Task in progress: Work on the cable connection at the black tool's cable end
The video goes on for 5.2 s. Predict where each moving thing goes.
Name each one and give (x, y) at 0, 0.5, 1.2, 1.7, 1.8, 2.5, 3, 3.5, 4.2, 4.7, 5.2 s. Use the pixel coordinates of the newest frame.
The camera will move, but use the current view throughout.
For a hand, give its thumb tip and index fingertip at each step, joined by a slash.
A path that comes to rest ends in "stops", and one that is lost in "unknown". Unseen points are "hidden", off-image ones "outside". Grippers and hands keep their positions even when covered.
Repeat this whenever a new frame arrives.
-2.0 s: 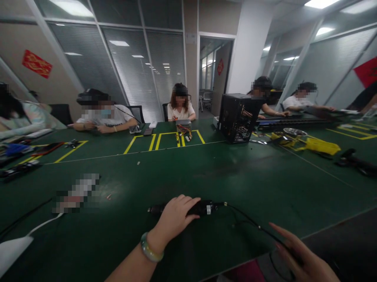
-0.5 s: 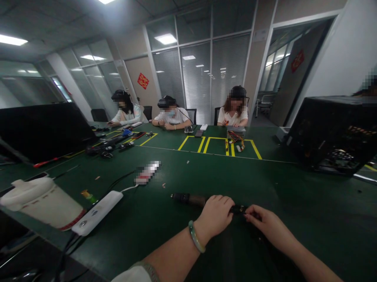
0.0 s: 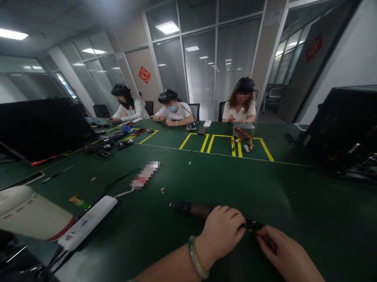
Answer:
black cable: (274, 251) (271, 245) (269, 241) (274, 267) (274, 267) (278, 277) (279, 274) (276, 271) stops
right hand: (259, 239)/(259, 242) (257, 237)/(256, 239) (254, 235)/(253, 238) (255, 235)/(253, 238) (255, 236)/(254, 238) (257, 239)/(256, 242) (255, 238)/(255, 237) stops

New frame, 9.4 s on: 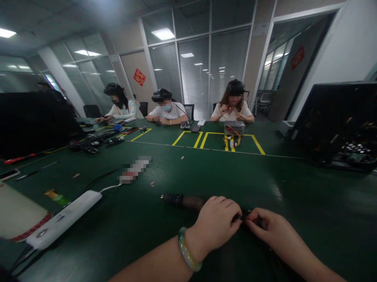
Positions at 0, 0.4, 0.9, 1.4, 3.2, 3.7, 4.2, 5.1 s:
black cable: (271, 250) (270, 251) (271, 250) (271, 250) hidden hidden hidden (278, 254)

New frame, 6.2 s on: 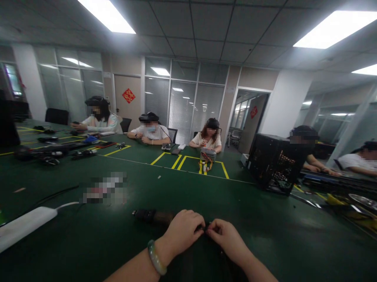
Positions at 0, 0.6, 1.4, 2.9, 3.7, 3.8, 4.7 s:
black cable: (223, 253) (222, 254) (221, 254) (218, 257) stops

